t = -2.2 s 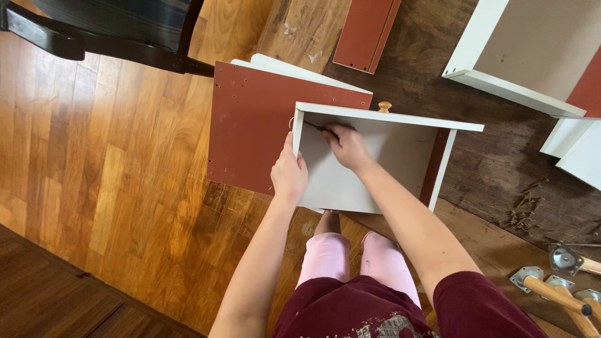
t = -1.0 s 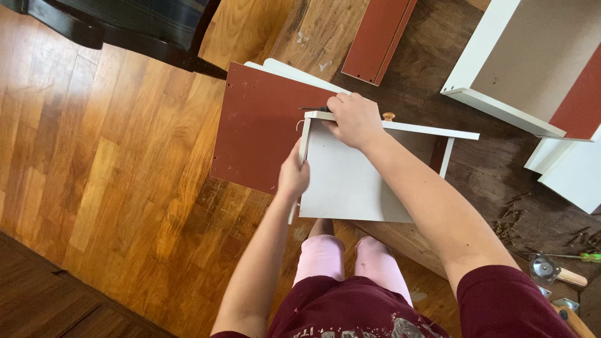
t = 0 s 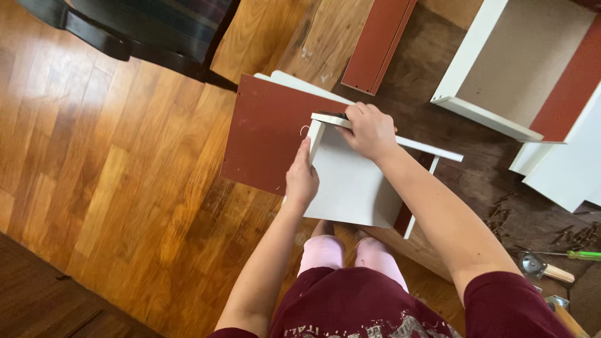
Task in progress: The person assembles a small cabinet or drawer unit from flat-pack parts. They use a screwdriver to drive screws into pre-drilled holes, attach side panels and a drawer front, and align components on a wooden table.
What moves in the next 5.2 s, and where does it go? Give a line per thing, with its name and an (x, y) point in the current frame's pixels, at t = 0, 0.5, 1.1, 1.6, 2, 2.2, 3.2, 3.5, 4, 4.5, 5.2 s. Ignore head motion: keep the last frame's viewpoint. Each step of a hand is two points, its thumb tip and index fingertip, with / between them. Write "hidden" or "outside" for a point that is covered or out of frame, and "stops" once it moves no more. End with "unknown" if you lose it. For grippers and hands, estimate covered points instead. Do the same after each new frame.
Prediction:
black-handled screwdriver: (337, 115) (452, 156) (492, 186) (475, 168) (469, 160) (471, 165) (477, 144) (479, 136) hidden hidden (363, 99)
drawer front with wooden knob: (398, 141) (435, 153) (475, 183) (458, 163) (453, 158) (456, 163) (457, 158) (471, 174) (410, 117) (359, 125) (408, 135)
white and red drawer side panel: (306, 158) (357, 168) (400, 192) (386, 187) (379, 180) (380, 191) (373, 177) (375, 156) (340, 190) (301, 183) (299, 161)
white and red drawer side panel: (416, 199) (398, 211) (407, 225) (406, 215) (397, 210) (395, 216) (388, 210) (419, 242) (429, 255) (439, 268) (438, 183)
thin off-white drawer bottom panel: (354, 185) (394, 186) (405, 186) (414, 187) (406, 182) (400, 186) (369, 206) (395, 204) (418, 237) (370, 228) (365, 181)
left hand: (309, 165)/(305, 137) (375, 190)/(364, 126) (411, 217)/(425, 157) (388, 200)/(413, 165) (384, 190)/(407, 160) (393, 186)/(399, 155) (371, 168)/(366, 145) (389, 192)/(387, 120) (382, 154)/(390, 97) (332, 153)/(344, 112) (319, 131)/(318, 101)
right hand: (338, 128)/(350, 120) (439, 168)/(450, 162) (473, 196)/(485, 192) (456, 178)/(471, 176) (451, 176)/(465, 171) (453, 179)/(466, 174) (451, 176)/(460, 172) (460, 155)/(474, 156) (422, 140)/(433, 134) (370, 146)/(380, 139) (357, 115)/(367, 96)

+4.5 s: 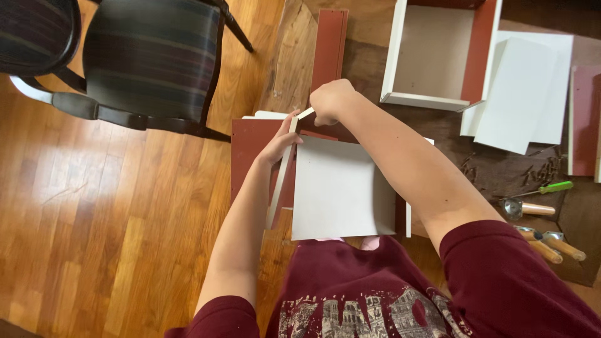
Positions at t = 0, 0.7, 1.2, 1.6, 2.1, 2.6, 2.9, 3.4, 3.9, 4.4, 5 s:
black-handled screwdriver: hidden (310, 96) (309, 139) (302, 135) (303, 138) (305, 139) (300, 135) (300, 138) (303, 139) (304, 133) (305, 129)
drawer front with wooden knob: (310, 112) (351, 111) (349, 123) (345, 119) (346, 118) stops
white and red drawer side panel: (283, 173) (281, 163) (283, 164) (282, 162) (282, 163) (282, 161) stops
white and red drawer side panel: (405, 202) (383, 139) (396, 156) (395, 150) (396, 146) (395, 141) stops
thin off-white drawer bottom panel: (344, 189) (330, 155) (341, 163) (342, 159) stops
left hand: (299, 140)/(300, 110) (290, 134)/(284, 114) (288, 147)/(285, 133) (282, 153)/(278, 133) (282, 152)/(278, 133) (283, 152)/(279, 135) (283, 151)/(279, 132) (285, 153)/(281, 132) stops
right hand: (322, 125)/(329, 118) (309, 108)/(313, 94) (313, 143)/(311, 137) (305, 137)/(305, 134) (306, 137)/(306, 140) (306, 136)/(306, 146) (303, 137)/(309, 138) (302, 140)/(310, 147) (304, 141)/(306, 138) (302, 136)/(300, 133) (300, 130)/(295, 125)

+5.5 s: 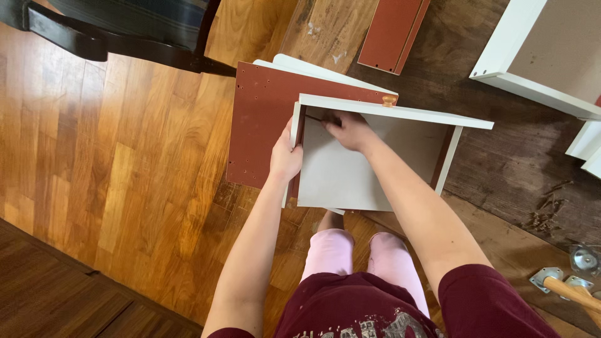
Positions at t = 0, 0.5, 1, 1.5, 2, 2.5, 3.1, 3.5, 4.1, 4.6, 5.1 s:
black-handled screwdriver: (325, 120) (325, 117) (322, 117) (325, 117) (325, 117) (322, 112) (318, 104) (316, 106) (315, 111) (319, 107) (321, 108)
white and red drawer side panel: (293, 155) (293, 155) (293, 155) (293, 156) (294, 151) (295, 151) (294, 150) (288, 152) (282, 149) stops
white and red drawer side panel: (446, 161) (444, 164) (444, 164) (447, 162) (449, 157) (442, 156) (437, 152) (436, 152) (437, 155) (435, 158) (429, 164)
thin off-white drawer bottom panel: (368, 162) (367, 162) (367, 161) (369, 162) (369, 161) (363, 163) (359, 164) (360, 164) (358, 169) (356, 170) (351, 172)
left hand: (297, 147)/(295, 113) (297, 146)/(295, 114) (294, 149)/(295, 114) (297, 147)/(294, 113) (295, 151)/(291, 115) (297, 150)/(290, 114) (294, 158)/(290, 124) (296, 157)/(290, 122) (301, 142)/(282, 109) stops
right hand: (324, 124)/(325, 118) (324, 122)/(326, 117) (324, 123)/(327, 120) (324, 123)/(325, 118) (325, 121)/(324, 121) (330, 129)/(337, 106) (322, 111)/(332, 104) (321, 114)/(330, 107) (321, 117)/(331, 110) (323, 113)/(336, 109) (324, 114)/(338, 111)

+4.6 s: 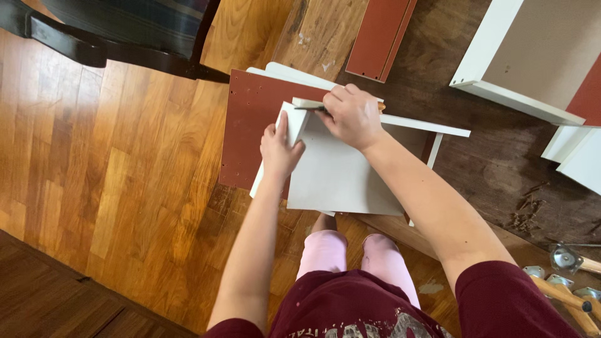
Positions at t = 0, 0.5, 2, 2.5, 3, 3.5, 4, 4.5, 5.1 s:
black-handled screwdriver: (316, 108) (318, 109) (317, 125) (319, 126) (317, 124) (319, 126) (324, 121) (329, 111) (339, 97)
drawer front with wooden knob: (383, 119) (383, 122) (381, 117) (382, 117) (381, 116) (382, 117) (383, 115) (386, 111) (400, 115)
white and red drawer side panel: (279, 150) (277, 152) (285, 160) (286, 161) (286, 160) (286, 161) (288, 154) (294, 167) (284, 168)
white and red drawer side panel: (429, 158) (424, 163) (427, 174) (428, 170) (427, 169) (430, 169) (437, 167) (439, 156) (434, 169)
thin off-white drawer bottom panel: (353, 170) (348, 171) (357, 167) (357, 167) (356, 166) (358, 168) (365, 167) (365, 166) (359, 163)
left hand: (300, 143)/(282, 111) (298, 145)/(281, 113) (297, 139)/(292, 120) (297, 141)/(291, 119) (298, 141)/(292, 118) (300, 144)/(289, 119) (300, 148)/(282, 120) (305, 153)/(287, 126) (297, 163)/(273, 132)
right hand: (320, 115)/(333, 110) (321, 115)/(335, 112) (321, 132)/(321, 123) (319, 132)/(321, 127) (324, 132)/(324, 126) (327, 133)/(325, 124) (330, 129)/(329, 116) (332, 131)/(336, 109) (337, 104)/(351, 95)

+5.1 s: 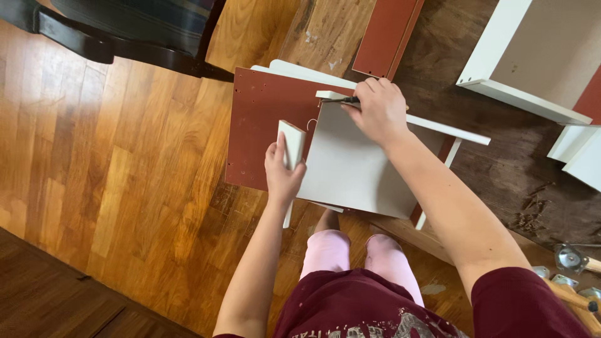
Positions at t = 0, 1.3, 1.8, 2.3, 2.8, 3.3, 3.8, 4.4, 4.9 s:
black-handled screwdriver: (346, 100) (400, 58) (467, 158) (422, 184) (414, 175) (405, 164) (475, 174) (428, 150) (450, 154)
drawer front with wooden knob: (407, 119) (399, 112) (393, 106) (378, 112) (353, 136) (328, 123) (333, 145) (363, 167) (358, 156)
white and red drawer side panel: (289, 169) (380, 35) (390, 14) stops
white and red drawer side panel: (439, 174) (432, 184) (435, 173) (427, 166) (446, 143) (424, 123) (413, 44) (342, 88) (318, 79)
thin off-white drawer bottom panel: (364, 166) (375, 155) (373, 151) (359, 166) (383, 196) (364, 180) (424, 146) (398, 149) (414, 142)
left hand: (301, 164)/(279, 133) (391, 109)/(397, 88) (422, 140)/(439, 120) (406, 125)/(401, 117) (377, 118)/(369, 110) (350, 103)/(339, 97) (320, 107)/(316, 112) (341, 112)/(320, 71) (317, 85)/(311, 67)
right hand: (344, 107)/(358, 98) (387, 71)/(387, 71) (461, 168)/(460, 158) (403, 191)/(420, 193) (451, 153)/(472, 143) (404, 175)/(411, 170) (459, 172)/(458, 171) (423, 160)/(430, 160) (446, 162)/(455, 158)

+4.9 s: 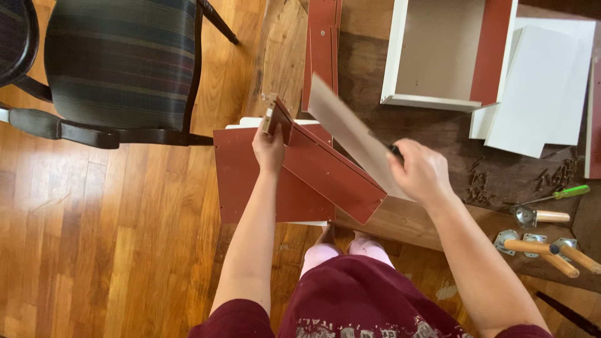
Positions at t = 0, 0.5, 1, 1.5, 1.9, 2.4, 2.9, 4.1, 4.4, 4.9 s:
black-handled screwdriver: (391, 148) (378, 53) (372, 67) (321, 140) (315, 145) (313, 147) (311, 145) (335, 144) (340, 142) (344, 144)
drawer front with wooden knob: (329, 174) (335, 170) (337, 174) (333, 173) (338, 177) (336, 181) (337, 181) (338, 174) (342, 173) (349, 176)
white and red drawer side panel: (278, 120) (280, 130) (285, 139) (282, 137) (279, 137) (277, 139) (279, 141) (276, 156) (273, 159) (285, 157)
thin off-white drawer bottom panel: (359, 146) (330, 53) (332, 55) (328, 62) stops
left hand: (278, 125)/(270, 113) (286, 133)/(282, 142) (298, 142)/(294, 141) (294, 144)/(294, 143) (291, 146)/(292, 147) (290, 149)/(291, 150) (291, 148)/(291, 146) (288, 151)/(287, 142) (288, 156)/(286, 149) (293, 154)/(294, 140)
right hand: (389, 155)/(396, 150) (367, 55)/(366, 59) (364, 69)/(372, 70) (325, 144)/(324, 137) (319, 147)/(317, 145) (319, 149)/(316, 149) (316, 149)/(316, 146) (322, 157)/(339, 157) (328, 153)/(341, 156) (333, 156)/(346, 159)

